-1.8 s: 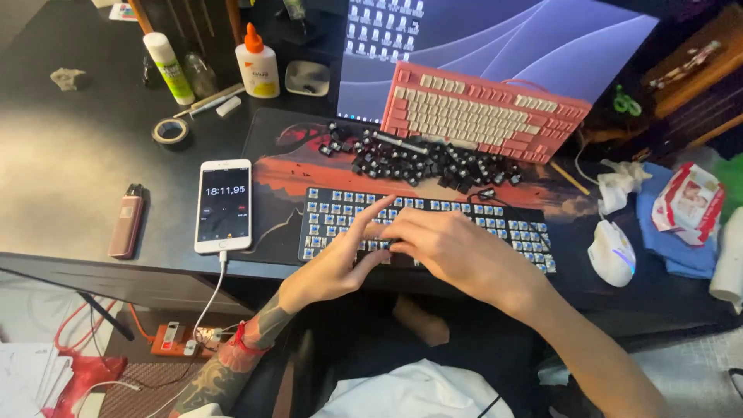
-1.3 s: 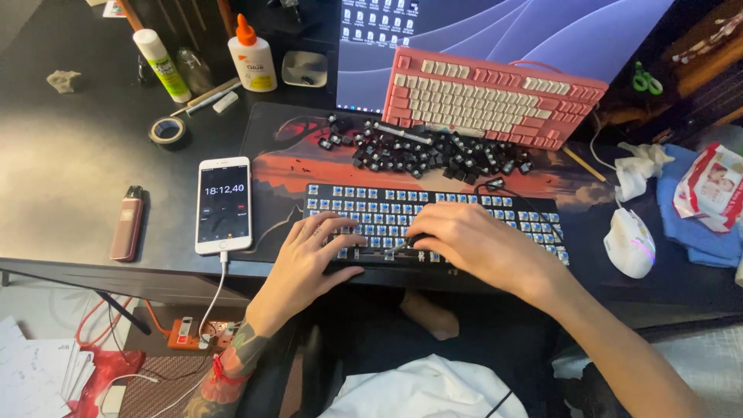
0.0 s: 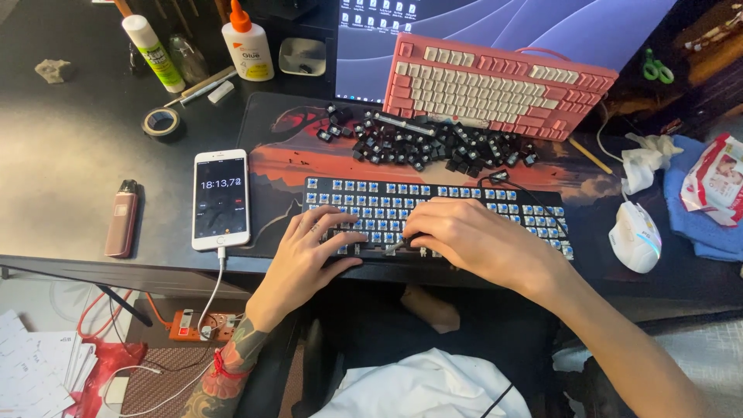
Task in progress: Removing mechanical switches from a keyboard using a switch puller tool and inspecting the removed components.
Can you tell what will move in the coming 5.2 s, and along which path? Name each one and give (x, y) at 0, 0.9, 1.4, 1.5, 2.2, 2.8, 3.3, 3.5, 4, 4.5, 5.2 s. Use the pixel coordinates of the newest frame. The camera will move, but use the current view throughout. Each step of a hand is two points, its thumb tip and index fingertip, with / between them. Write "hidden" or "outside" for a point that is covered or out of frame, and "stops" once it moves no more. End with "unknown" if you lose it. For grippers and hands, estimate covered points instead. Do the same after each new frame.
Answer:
left hand: (359, 258)/(360, 238) (357, 258)/(359, 245) (358, 258)/(360, 247) (358, 258)/(360, 247) (358, 257)/(361, 245) (358, 258)/(360, 245) (359, 259)/(358, 246) (384, 269)/(376, 242) (382, 252)/(386, 242) (389, 249)/(385, 237) (359, 275)/(356, 191)
right hand: (412, 242)/(402, 239) (416, 240)/(392, 238) (408, 248)/(404, 236) (410, 246)/(410, 237) (415, 242)/(412, 237) (402, 242)/(396, 243) (407, 241)/(401, 246) (400, 248)/(396, 243) (398, 245)/(406, 236) (391, 248)/(386, 219) (384, 246)/(375, 219)

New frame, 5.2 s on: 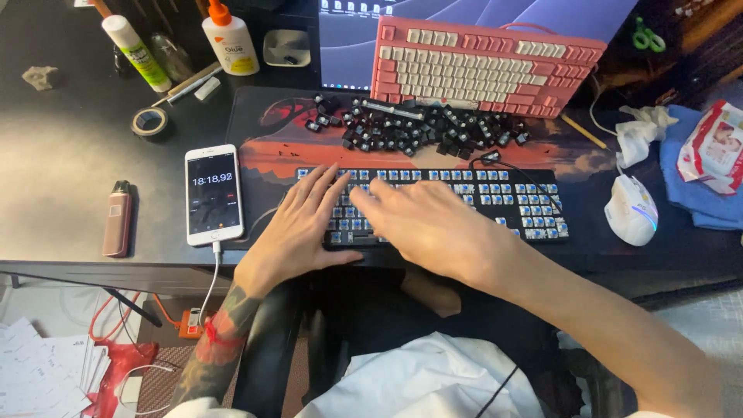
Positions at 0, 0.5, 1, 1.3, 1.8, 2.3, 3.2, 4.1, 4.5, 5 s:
black-handled screwdriver: hidden hidden (365, 102) (303, 139) (286, 137) (348, 131) (476, 249) (461, 242) (472, 240) (493, 230)
left hand: (356, 261)/(347, 178) (357, 255)/(363, 166) (347, 264)/(339, 194) (347, 265)/(340, 184) (361, 242)/(328, 172) (356, 257)/(329, 173) (394, 251)/(393, 165) (395, 251)/(390, 169) (395, 249)/(392, 168) (423, 243)/(429, 200)
right hand: (377, 230)/(367, 204) (373, 227)/(396, 209) (340, 112)/(347, 102) (303, 151)/(308, 142) (285, 145)/(288, 134) (345, 144)/(344, 132) (446, 237)/(446, 229) (438, 241)/(438, 236) (453, 245)/(447, 226) (515, 213)/(500, 220)

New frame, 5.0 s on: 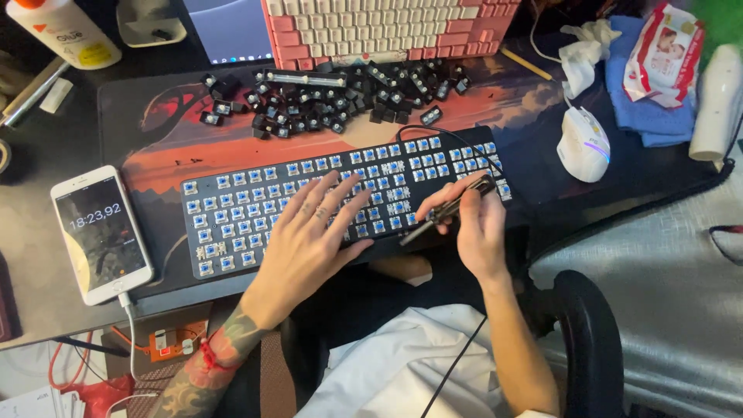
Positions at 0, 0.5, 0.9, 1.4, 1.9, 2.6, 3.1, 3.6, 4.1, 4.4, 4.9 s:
black-handled screwdriver: (446, 210) (445, 196) (444, 197) (440, 199) (427, 203) (406, 210) stops
left hand: (372, 237)/(368, 190) (373, 239)/(367, 212) (372, 239)/(366, 213) (372, 239)/(366, 212) (372, 234)/(371, 215) (399, 227)/(397, 211) (405, 225)/(407, 210) (402, 226)/(401, 213) (363, 250)/(336, 157) stops
right hand: (466, 188)/(451, 197) (447, 186)/(447, 187) (446, 188)/(446, 189) (439, 195)/(443, 190) (397, 215)/(404, 212) (422, 217)/(404, 194) (415, 236)/(397, 195) (399, 247)/(394, 193) (443, 211)/(425, 216) (387, 211)/(423, 200) (432, 207)/(417, 198)

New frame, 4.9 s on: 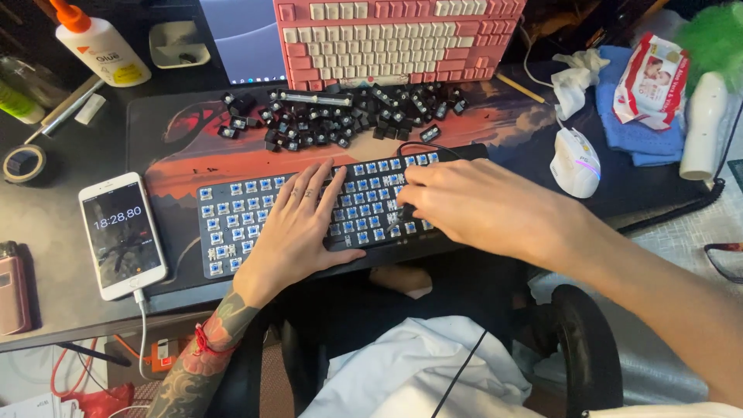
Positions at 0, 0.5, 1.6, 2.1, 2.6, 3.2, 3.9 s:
right hand: (430, 212)/(416, 204) (428, 218)/(412, 206) (438, 223)/(391, 212) (427, 218)/(403, 222) (441, 218)/(405, 223) (431, 217)/(421, 222) (400, 235)/(418, 222)

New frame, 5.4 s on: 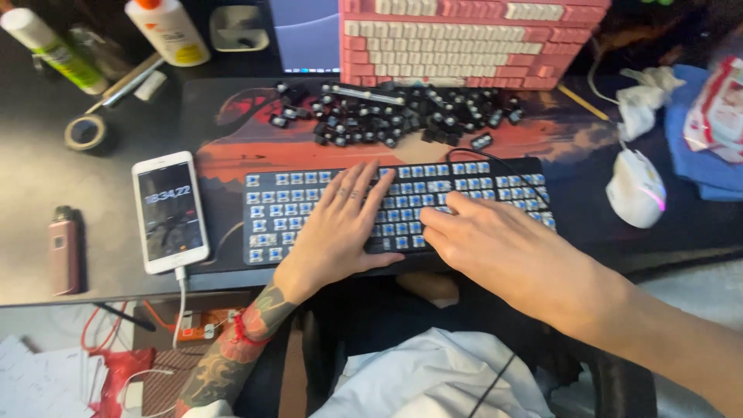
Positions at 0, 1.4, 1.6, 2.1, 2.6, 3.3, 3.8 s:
black-handled screwdriver: hidden hidden hidden (472, 240) (532, 231) (449, 361) (438, 350)
left hand: (402, 255)/(391, 172) (394, 262)/(396, 175) (396, 266)/(394, 178) (231, 164)/(231, 158) (215, 160)/(231, 157) (413, 318)/(415, 319) (409, 314)/(415, 311)
right hand: (486, 243)/(461, 258) (438, 237)/(441, 206) (463, 241)/(439, 219) (486, 234)/(501, 254) (546, 249)/(544, 254) (418, 340)/(424, 324) (425, 315)/(418, 311)

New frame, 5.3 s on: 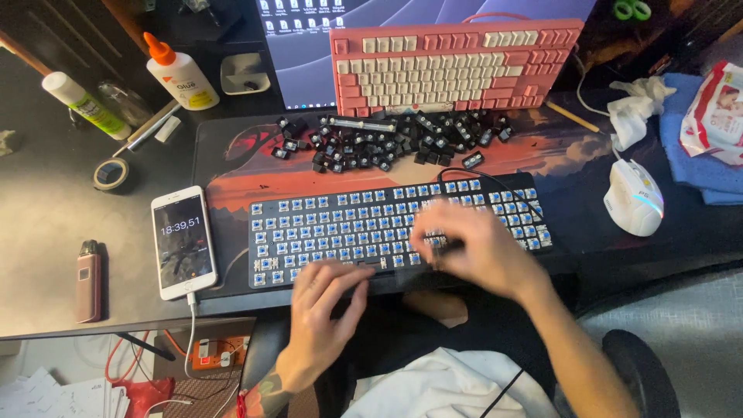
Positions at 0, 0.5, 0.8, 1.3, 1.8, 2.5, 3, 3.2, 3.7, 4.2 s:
black-handled screwdriver: (443, 247) (394, 181) (389, 185) (398, 177) (434, 179) (432, 181) (432, 180) (433, 180) (432, 180) (408, 172)
left hand: (364, 282)/(369, 272) (355, 265)/(352, 251) stops
right hand: (422, 248)/(423, 253) (391, 193)/(392, 187) (388, 195)/(392, 181) (394, 193)/(394, 175) (430, 187)/(428, 176) (430, 190)/(427, 179) (430, 190)/(427, 179) (431, 190)/(428, 179) (430, 192)/(427, 179) (408, 180)/(419, 169)

